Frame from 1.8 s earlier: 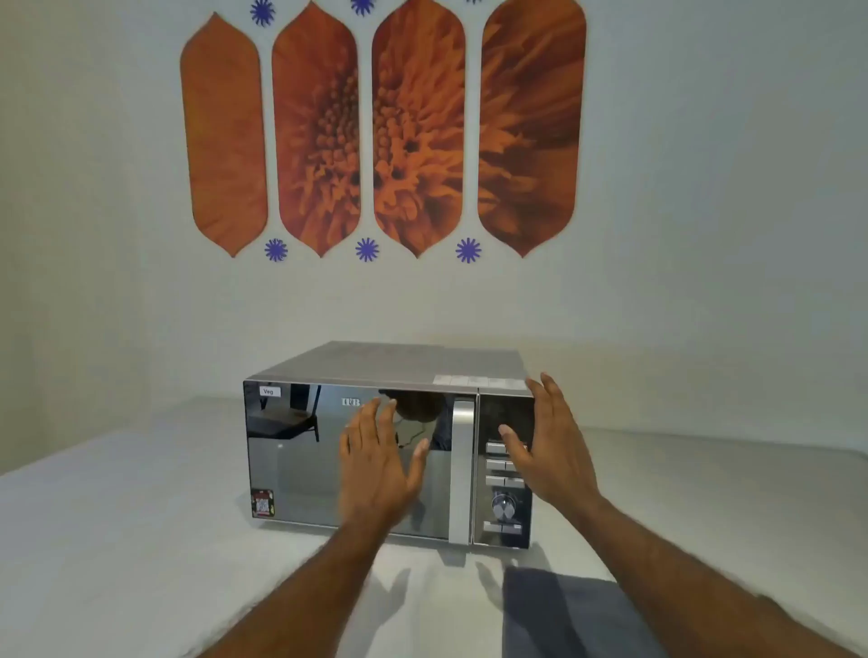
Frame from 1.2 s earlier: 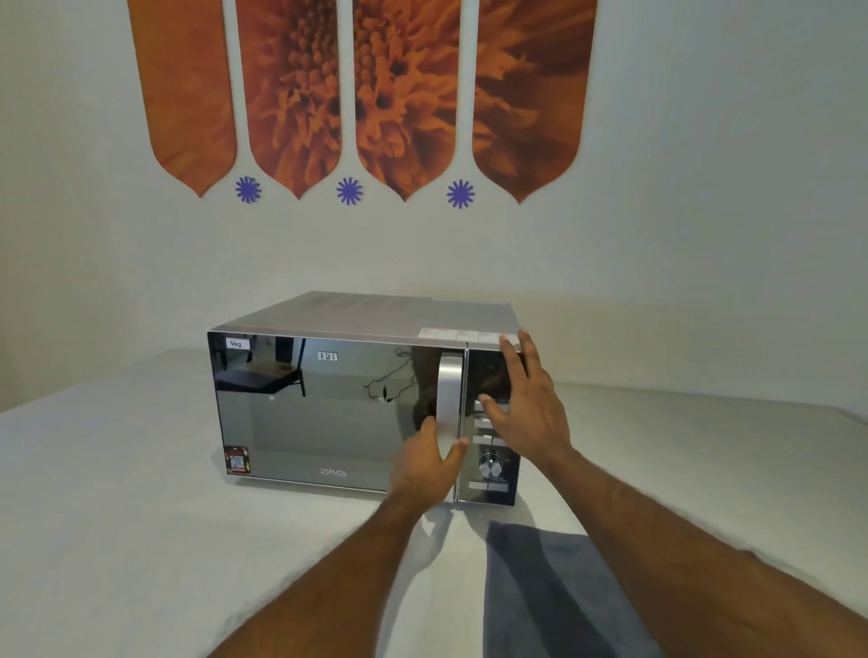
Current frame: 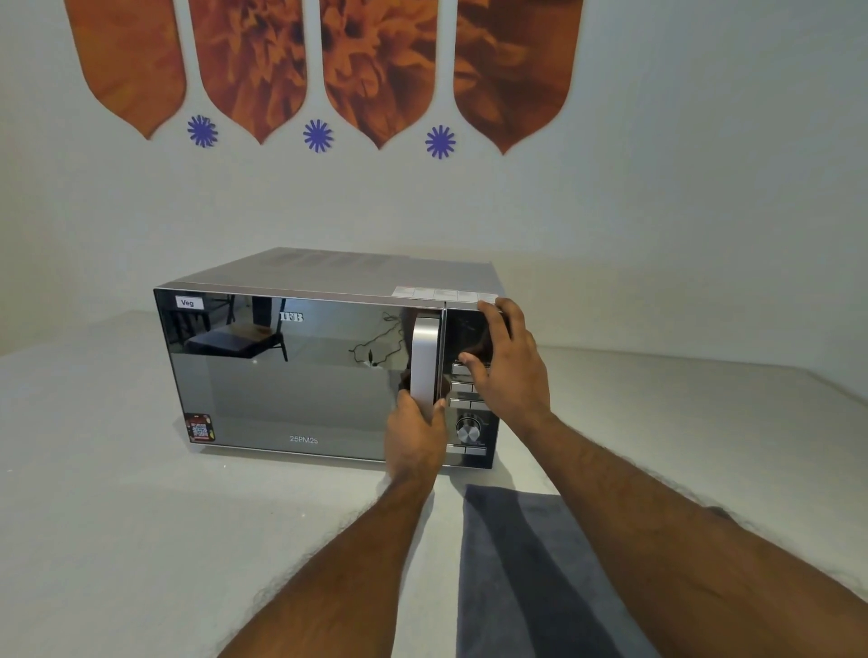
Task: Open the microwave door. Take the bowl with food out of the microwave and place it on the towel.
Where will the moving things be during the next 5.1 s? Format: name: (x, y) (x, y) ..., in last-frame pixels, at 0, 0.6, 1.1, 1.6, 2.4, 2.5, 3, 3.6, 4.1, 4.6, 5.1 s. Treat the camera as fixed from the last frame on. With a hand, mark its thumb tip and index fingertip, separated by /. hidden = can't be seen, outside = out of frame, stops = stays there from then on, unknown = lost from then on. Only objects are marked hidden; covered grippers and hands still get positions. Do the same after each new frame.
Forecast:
mirrored microwave door with silver handle: (305, 376) (300, 389) (268, 414) (218, 432) (75, 481) (62, 486) (68, 474) stops
left hand: (448, 400)/(420, 397) (436, 429)/(408, 426) (388, 491)/(358, 478) (246, 571)/(225, 534) outside outside outside (291, 535)/(272, 504) (309, 429)/(293, 414) (313, 377)/(296, 371) (322, 350)/(317, 357)
right hand: (458, 357)/(483, 304) (457, 365)/(483, 304) (399, 424)/(418, 384) (267, 589)/(268, 548) outside outside outside (307, 527)/(303, 520) (355, 420)/(358, 408) (364, 371)/(363, 373) (360, 347)/(357, 358)

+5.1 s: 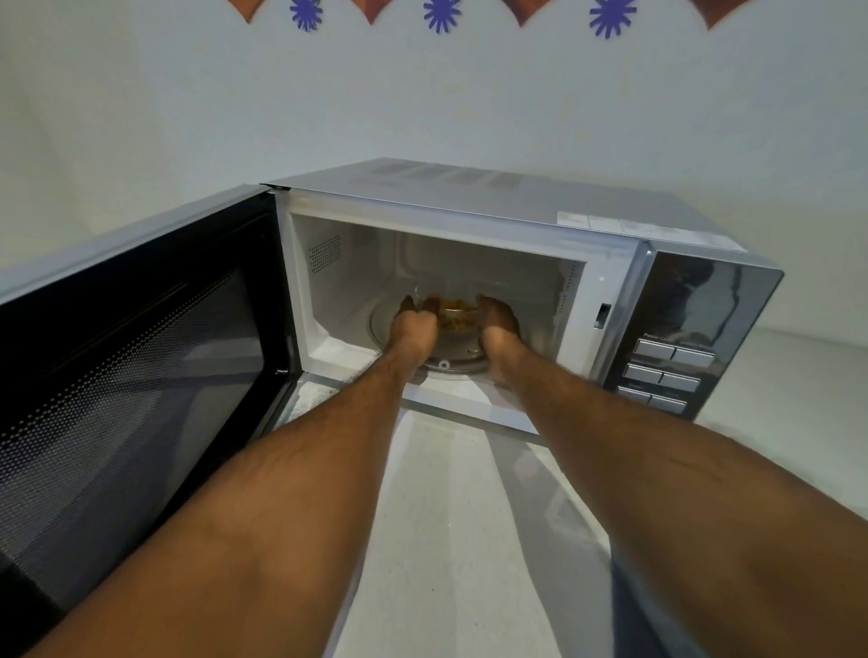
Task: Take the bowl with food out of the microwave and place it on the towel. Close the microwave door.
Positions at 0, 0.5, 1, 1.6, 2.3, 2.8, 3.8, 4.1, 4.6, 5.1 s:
glass bowl of orange food: (454, 311) (466, 314) (461, 320) (468, 375) (541, 494) (694, 604) outside outside stops
left hand: (432, 292)/(423, 300) (435, 293)/(435, 298) (425, 297)/(429, 301) (426, 356)/(420, 332) (477, 459)/(493, 427) (622, 563)/(628, 506) (789, 655)/(783, 613) (739, 636)/(705, 571) outside/(586, 559) outside
right hand: (478, 293)/(470, 306) (494, 302)/(475, 307) (492, 316)/(478, 307) (511, 361)/(489, 349) (591, 472)/(580, 447) (765, 610)/(739, 551) outside outside outside/(733, 626) outside

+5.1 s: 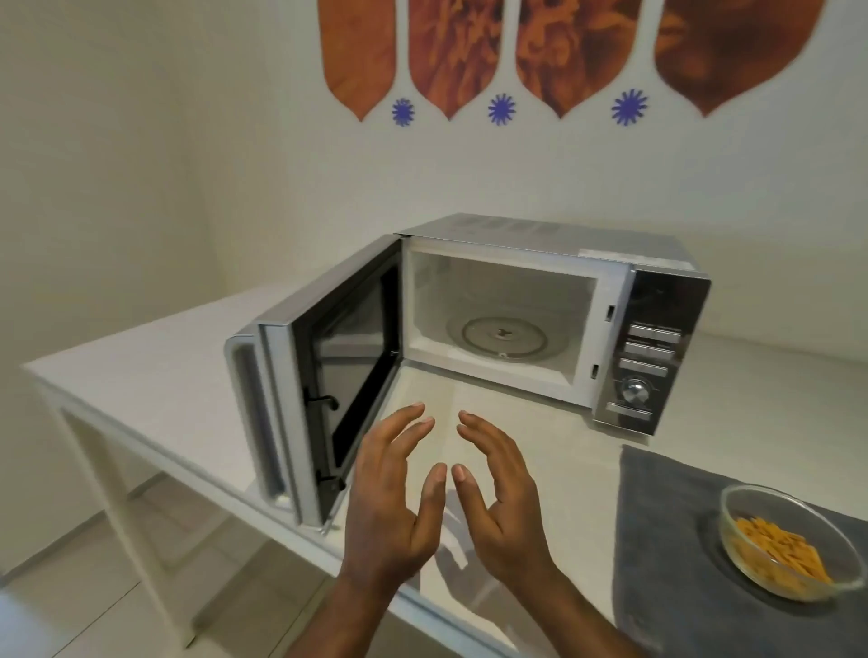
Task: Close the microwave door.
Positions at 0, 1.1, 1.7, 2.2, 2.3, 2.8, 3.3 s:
mirrored microwave door with silver handle: (339, 364) (372, 359) (448, 334) (469, 335) (469, 335) (478, 323) (478, 321)
left hand: (438, 462)/(429, 413) (285, 378)/(295, 332) (469, 371)/(471, 331) (572, 344)/(569, 304) (583, 338)/(577, 301) (609, 316)/(598, 290) (610, 311)/(602, 285)
right hand: (450, 462)/(452, 422) (319, 490)/(326, 425) (455, 458)/(492, 399) (540, 394)/(550, 374) (552, 388)/(561, 369) (581, 358)/(592, 343) (587, 353)/(596, 338)

